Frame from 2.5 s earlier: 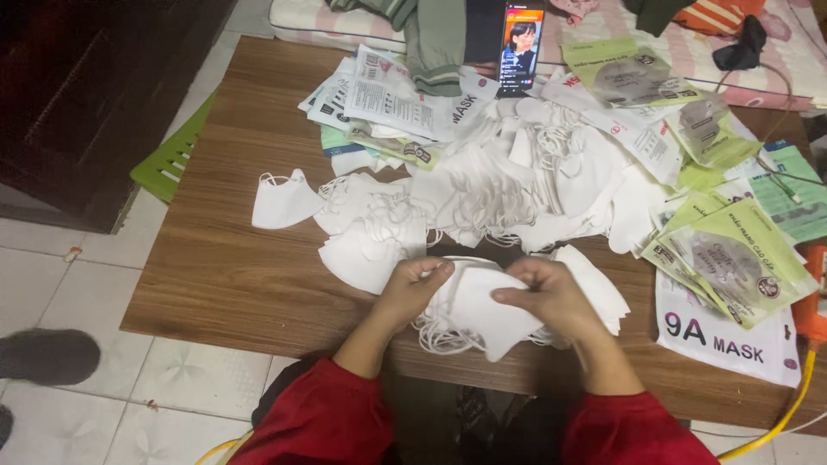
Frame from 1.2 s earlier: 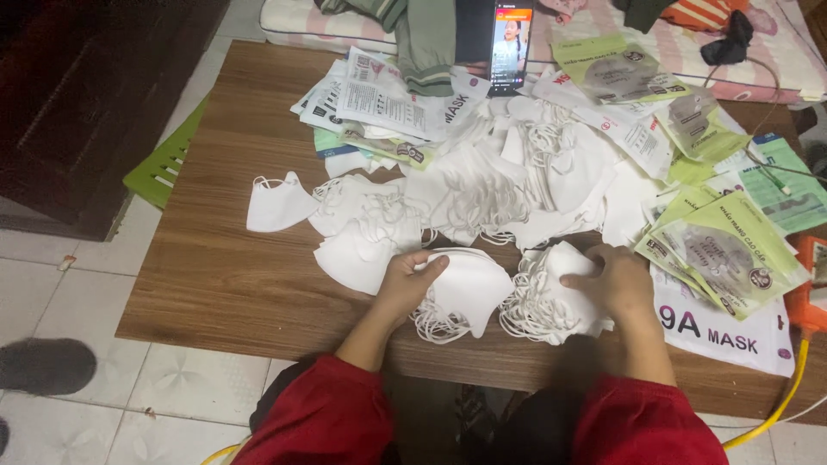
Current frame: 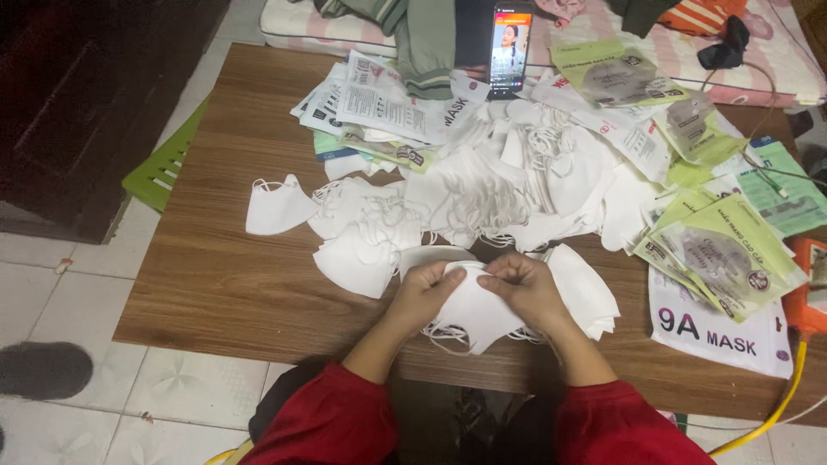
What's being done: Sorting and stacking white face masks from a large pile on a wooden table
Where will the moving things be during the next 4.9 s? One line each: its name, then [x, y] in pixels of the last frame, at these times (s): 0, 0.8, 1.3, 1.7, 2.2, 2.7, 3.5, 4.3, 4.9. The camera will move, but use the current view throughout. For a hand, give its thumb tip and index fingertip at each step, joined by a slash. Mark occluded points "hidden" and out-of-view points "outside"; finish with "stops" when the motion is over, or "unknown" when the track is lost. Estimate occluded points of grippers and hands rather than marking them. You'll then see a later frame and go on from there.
stack of white face masks: [446, 278] [466, 291] [455, 284] [445, 275] [461, 288] [459, 289] [452, 286] [446, 276] [469, 297]
white face mask: [476, 307] [474, 284] [460, 276] hidden hidden hidden hidden hidden hidden
white face mask: [581, 287] [581, 287] [562, 290] [483, 315] [468, 284] [466, 285] [459, 281] hidden hidden
white face mask: hidden hidden hidden [577, 288] [577, 288] [572, 288] [555, 294] [479, 310] [478, 293]
left hand: [464, 273]/[469, 273] [448, 275]/[461, 261] [446, 265]/[453, 255] [476, 294]/[476, 284] [449, 261]/[451, 260] [447, 265]/[450, 263] [444, 263]/[450, 262] [465, 283]/[470, 282] [456, 272]/[463, 270]
right hand: [480, 282]/[486, 272] [572, 276]/[581, 257] [575, 266]/[583, 259] [482, 293]/[484, 279] [562, 281]/[575, 260] [563, 289]/[581, 271] [564, 272]/[559, 268] [478, 286]/[478, 278] [555, 279]/[583, 253]

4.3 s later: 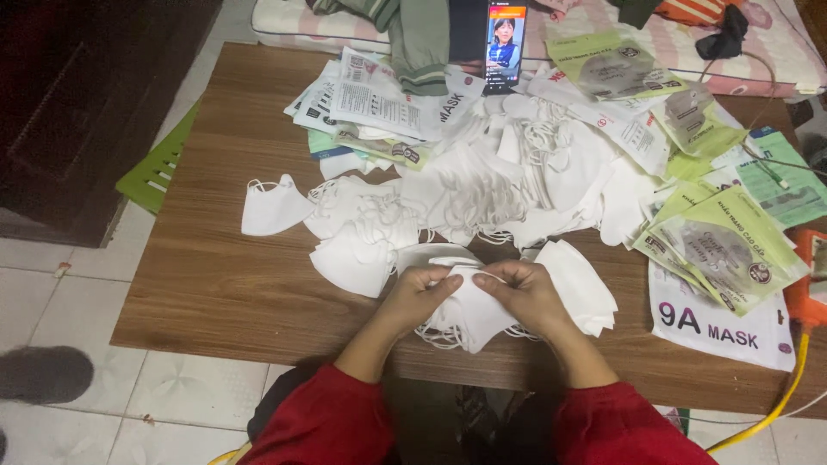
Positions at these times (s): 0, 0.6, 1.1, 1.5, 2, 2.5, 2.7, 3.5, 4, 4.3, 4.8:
stack of white face masks: [443, 274] [467, 295] [464, 292] [455, 287] [444, 269] [452, 275] [448, 272] [437, 264] stops
white face mask: [476, 307] [474, 290] [473, 288] [462, 281] hidden hidden hidden hidden hidden hidden hidden
white face mask: [578, 284] [578, 284] [567, 286] [548, 292] [482, 310] [459, 273] [457, 264] [443, 255] stops
white face mask: hidden hidden hidden hidden [507, 357] [480, 338] [477, 346] [534, 304] [521, 293] [552, 278] [533, 265]
left hand: [462, 280]/[468, 279] [453, 269]/[460, 267] [451, 265]/[458, 263] [446, 263]/[452, 261] [459, 274]/[467, 278] [434, 257]/[438, 252] [420, 244]/[426, 240] [403, 234]/[407, 231] stops
right hand: [476, 283]/[476, 275] [554, 275]/[582, 248] [556, 275]/[573, 261] [548, 284]/[560, 251] [475, 301]/[481, 287] [473, 317]/[493, 274] [472, 308]/[478, 307] [550, 262]/[557, 250] [502, 316]/[507, 291] [550, 280]/[535, 248] [584, 278]/[573, 237]

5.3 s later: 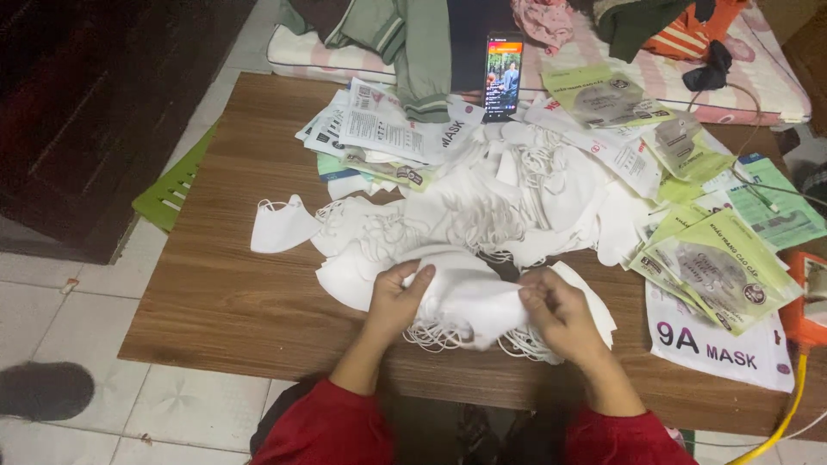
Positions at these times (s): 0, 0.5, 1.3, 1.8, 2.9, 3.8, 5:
stack of white face masks: [442, 284] [444, 298] [455, 305] [466, 304] [461, 300] [448, 290] [463, 307]
white face mask: [483, 305] [480, 311] [477, 306] [473, 298] [468, 292] hidden hidden
white face mask: [588, 300] [588, 300] [588, 300] [588, 300] [560, 304] [494, 335] [474, 308]
white face mask: hidden hidden hidden hidden hidden [580, 304] [556, 307]
left hand: [434, 268]/[438, 265] [443, 276]/[450, 276] [454, 284]/[458, 280] [441, 277]/[445, 273] [439, 276]/[442, 273] [469, 296]/[473, 296] [450, 299]/[458, 285]
right hand: [524, 296]/[513, 289] [510, 291]/[509, 285] [509, 291]/[509, 283] [536, 302]/[561, 270] [569, 272]/[572, 268] [482, 301]/[484, 288] [565, 283]/[569, 277]

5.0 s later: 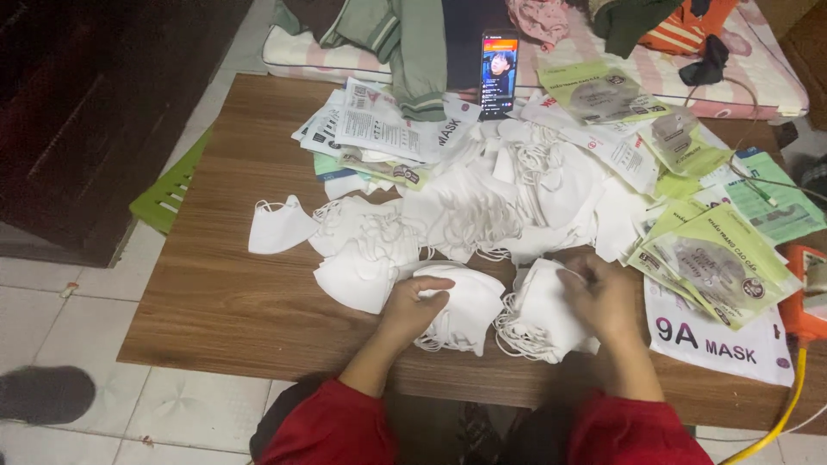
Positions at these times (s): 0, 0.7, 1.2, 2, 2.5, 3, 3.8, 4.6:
stack of white face masks: [459, 305] [437, 287] [443, 298] [430, 325] stops
white face mask: [553, 304] [483, 333] [506, 298] [477, 301] [458, 288] [399, 242] [418, 283] hidden
white face mask: hidden hidden hidden hidden hidden [446, 284] [467, 304] [449, 295]
left hand: [446, 297]/[454, 283] [459, 292]/[467, 291] [436, 276]/[437, 274] [447, 278]/[456, 272] [437, 270]/[444, 264] [359, 240]/[363, 230] [416, 264]/[422, 252] [433, 277]/[437, 269]
right hand: [561, 279]/[566, 274] [481, 297]/[483, 286] [522, 299]/[522, 284] [494, 293]/[496, 289] [484, 284]/[493, 277] [443, 303]/[460, 262] [474, 292]/[476, 284] [457, 286]/[463, 279]

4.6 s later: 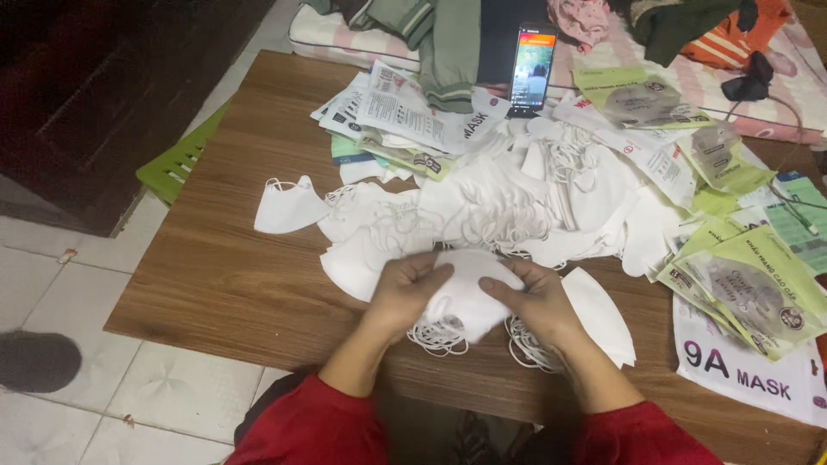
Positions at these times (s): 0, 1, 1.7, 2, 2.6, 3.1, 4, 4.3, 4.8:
stack of white face masks: [443, 325] [443, 325] [443, 325] [443, 325] [456, 315] [560, 299] [526, 291] stops
white face mask: [468, 289] [404, 246] hidden hidden hidden hidden hidden hidden hidden
white face mask: hidden [476, 287] [464, 288] [415, 241] [414, 242] [455, 277] hidden hidden hidden
small stack of white face masks: [459, 287] [402, 249] [455, 288] [410, 248] [409, 249] [450, 282] [456, 303] [466, 307] [469, 300]
white face mask: hidden hidden hidden hidden hidden [576, 276] [487, 301] [478, 302] [477, 294]
left hand: [453, 267]/[457, 259] [387, 228]/[391, 216] [442, 260]/[448, 250] [378, 233]/[388, 224] [370, 226]/[378, 216] [421, 246]/[429, 237] [444, 267]/[457, 259] [453, 266]/[455, 262] [443, 262]/[447, 256]
right hand: [477, 281]/[484, 274] [503, 283]/[501, 269] [491, 275]/[492, 270] [453, 285]/[467, 260] [453, 326]/[472, 266] [576, 284]/[605, 251] [503, 276]/[500, 275] [505, 279]/[506, 270] [567, 284]/[606, 249]

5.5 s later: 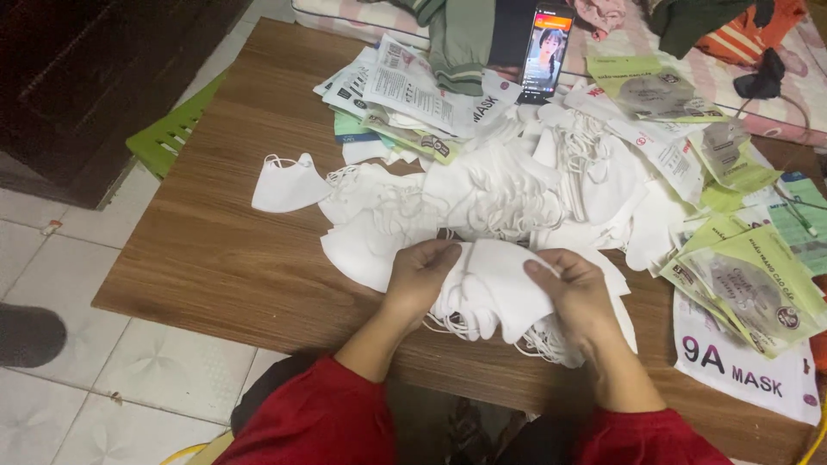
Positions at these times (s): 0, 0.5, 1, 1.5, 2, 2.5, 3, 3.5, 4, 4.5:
small stack of white face masks: [463, 292] [473, 295] [477, 290] [477, 289] [476, 289] [469, 285] [467, 295] [479, 300] [483, 294] [472, 284]
white face mask: [509, 287] [486, 288] [486, 284] [484, 283] [483, 283] [476, 278] hidden hidden hidden hidden
white face mask: [588, 262] [588, 262] [588, 262] [567, 265] [566, 266] [567, 266] [501, 295] [503, 296] [496, 289] [482, 282]
right hand: [525, 263]/[527, 258] [510, 276]/[515, 262] [570, 273]/[608, 245] [567, 279]/[599, 258] [570, 280]/[595, 258] [588, 268]/[591, 262] [494, 287]/[502, 284] [508, 278]/[513, 265] [574, 279]/[610, 251] [575, 282]/[598, 266]

